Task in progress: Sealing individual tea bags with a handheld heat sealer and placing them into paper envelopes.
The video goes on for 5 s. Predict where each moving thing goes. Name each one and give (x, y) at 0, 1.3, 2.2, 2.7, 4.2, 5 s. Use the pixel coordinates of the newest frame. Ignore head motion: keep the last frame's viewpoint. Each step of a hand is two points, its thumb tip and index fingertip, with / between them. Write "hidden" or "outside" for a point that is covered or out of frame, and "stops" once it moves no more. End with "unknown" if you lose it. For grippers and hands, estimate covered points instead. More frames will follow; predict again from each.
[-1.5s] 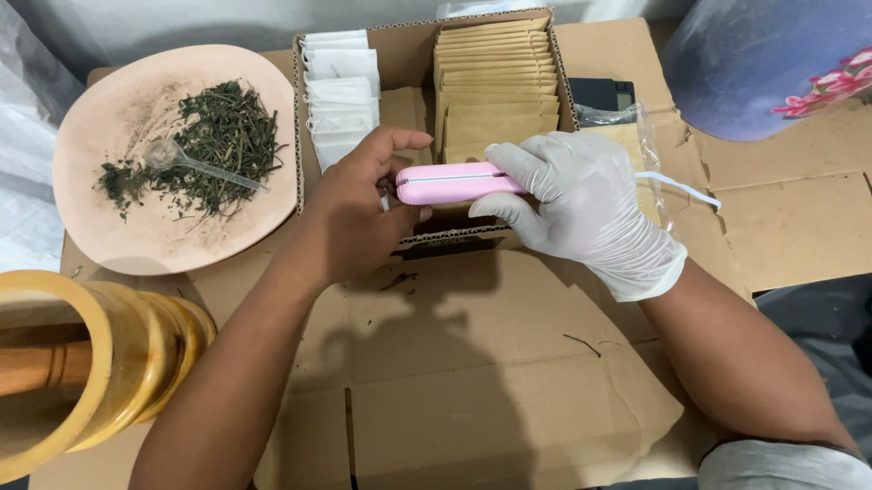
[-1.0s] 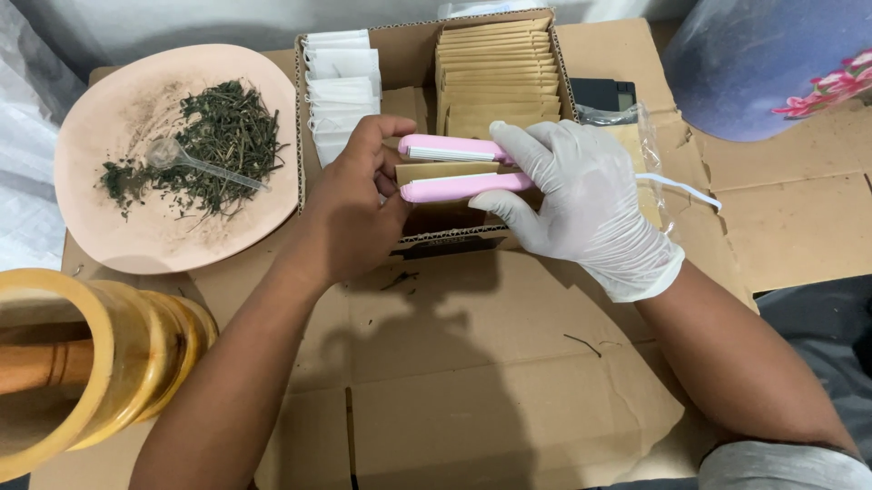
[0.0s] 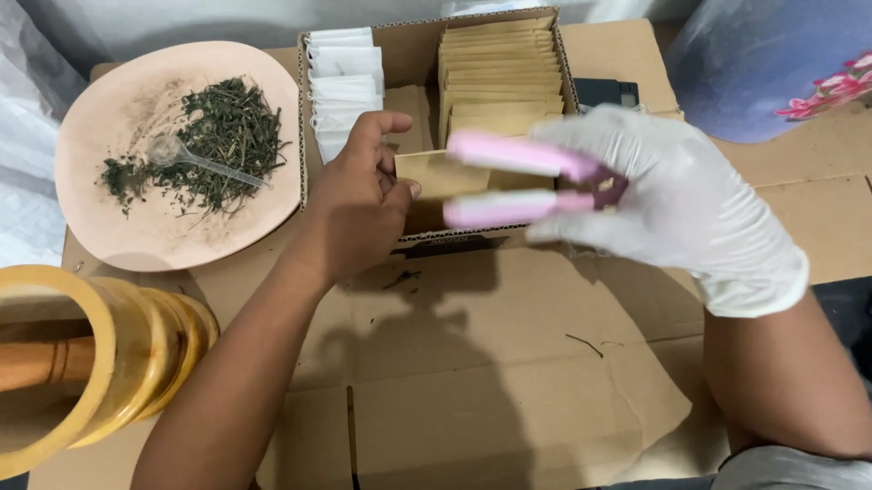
pink handheld heat sealer: (531, 177) (516, 311) stops
brown paper envelope: (443, 185) (449, 169) (491, 177) (509, 178) (501, 148) (501, 157)
left hand: (409, 184)/(407, 128) (409, 180)/(404, 121) (435, 204)/(443, 188) (446, 205)/(445, 158) (470, 175)/(457, 119) (465, 170)/(447, 119)
right hand: (541, 232)/(531, 136) (500, 192)/(501, 146) (536, 155)/(517, 138) (541, 151)/(529, 142) (525, 153)/(538, 114) (519, 165)/(536, 107)

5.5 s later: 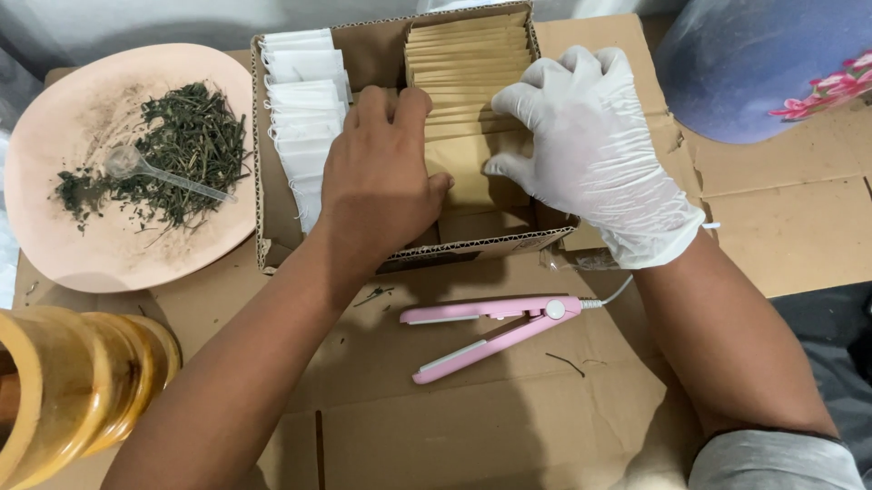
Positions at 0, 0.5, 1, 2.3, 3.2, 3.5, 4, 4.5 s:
white tea bag: hidden hidden hidden hidden (329, 209) (330, 195) (332, 185) (355, 178)
left hand: (440, 180)/(420, 123) (437, 178)/(416, 104) (464, 256)/(422, 131) (343, 204)/(337, 171) (294, 205)/(308, 186) (284, 197)/(291, 162) (324, 201)/(313, 163) (345, 199)/(315, 154)
right hand: (493, 166)/(503, 114) (479, 162)/(493, 112) (479, 181)/(449, 134) (475, 190)/(452, 177) (348, 209)/(364, 198) (340, 194)/(353, 161) (345, 179)/(353, 182) (383, 164)/(429, 157)

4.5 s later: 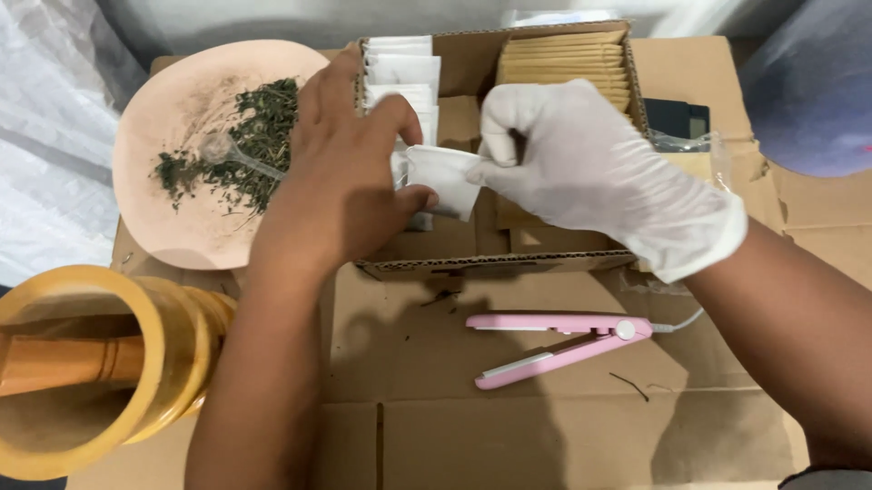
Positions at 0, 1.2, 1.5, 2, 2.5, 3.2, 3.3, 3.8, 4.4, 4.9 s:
pink handheld heat sealer: (559, 343) (559, 343) (530, 346) (548, 357) (588, 206) (540, 189) stops
white tea bag: (443, 181) (511, 213) (505, 213) (499, 207) (504, 210) (502, 189) (502, 189) (497, 214) (497, 216) hidden
left hand: (427, 200)/(406, 156) (480, 214)/(483, 220) (480, 204)/(485, 219) (465, 201)/(476, 210) (478, 203)/(467, 220) (467, 206)/(459, 221) (466, 206)/(460, 221) (467, 205)/(454, 224) (478, 220)/(480, 190) (522, 272)/(518, 249)
right hand: (469, 170)/(525, 167) (582, 327)/(573, 282) (550, 387)/(543, 320) (550, 385)/(539, 320) (563, 258)/(568, 148) (512, 208)/(528, 146) (521, 197)/(528, 146) (521, 194)/(528, 151) (515, 201)/(530, 159) (525, 195)/(542, 162)

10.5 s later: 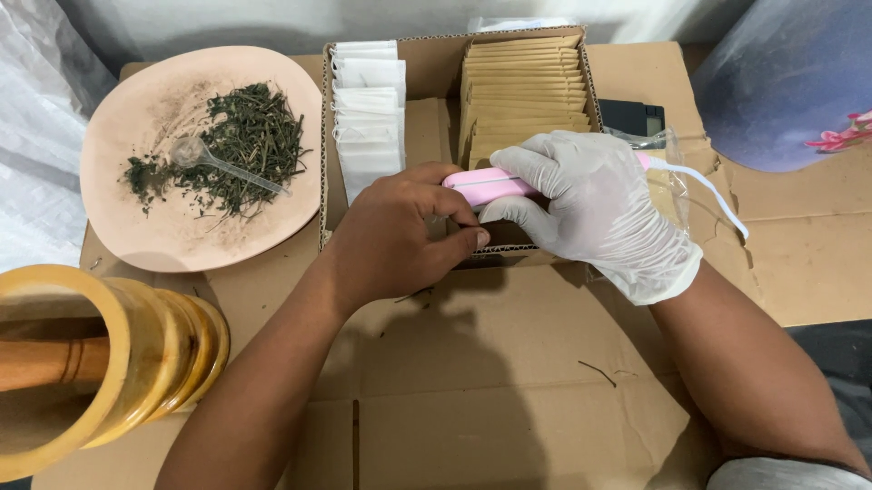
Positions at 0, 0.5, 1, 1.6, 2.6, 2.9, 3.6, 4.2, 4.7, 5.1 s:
pink handheld heat sealer: (507, 182) (506, 182) (507, 183) (507, 183) (527, 152) (526, 149) (561, 297) (516, 323) (557, 322) (557, 322)
left hand: (484, 235)/(476, 238) (484, 236)/(475, 241) (484, 236)/(475, 241) (483, 236)/(474, 239) (447, 210)/(441, 158) (451, 209)/(451, 168) (452, 212)/(453, 174) stops
right hand: (491, 191)/(502, 162) (488, 193)/(502, 162) (489, 192)/(502, 165) (489, 193)/(500, 162) (497, 188)/(523, 99) (495, 185)/(526, 98) (539, 320)/(510, 265) (483, 353)/(528, 309) (556, 311)/(537, 292) (606, 276)/(595, 265)

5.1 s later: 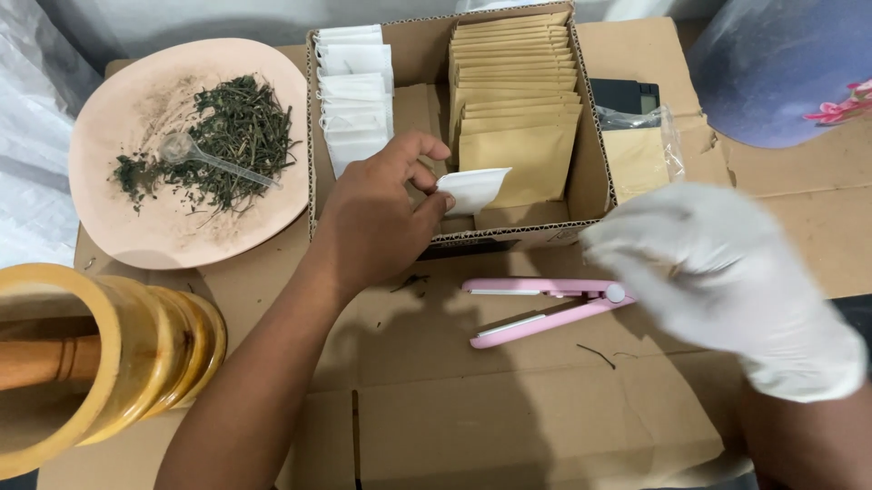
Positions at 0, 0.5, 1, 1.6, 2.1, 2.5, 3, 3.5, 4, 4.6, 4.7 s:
white tea bag: (471, 189) (472, 191) (470, 192) (473, 195) (473, 196) (474, 197) (473, 195) (463, 181) (463, 185) (448, 181) (448, 181)
brown paper envelope: (636, 161) (636, 161) (636, 161) (652, 153) (687, 153) (665, 175) (615, 141) (521, 79) (433, 138) (449, 144) (450, 143)
left hand: (442, 199)/(444, 164) (443, 200)/(445, 166) (441, 200)/(443, 166) (445, 199)/(446, 166) (445, 202)/(447, 167) (447, 202)/(448, 167) (444, 201)/(446, 168) (436, 189)/(439, 160) (441, 180)/(450, 169) (432, 161)/(427, 161) (432, 162)/(429, 164)
right hand: (597, 256)/(585, 245) (598, 252)/(628, 233) (645, 219)/(644, 231) (626, 194)/(611, 186) (636, 166)/(617, 162) (645, 118)/(613, 106) (559, 103)/(546, 116) (526, 84)/(495, 68) (440, 137)/(420, 103) (448, 130)/(423, 114) (442, 130)/(420, 110)

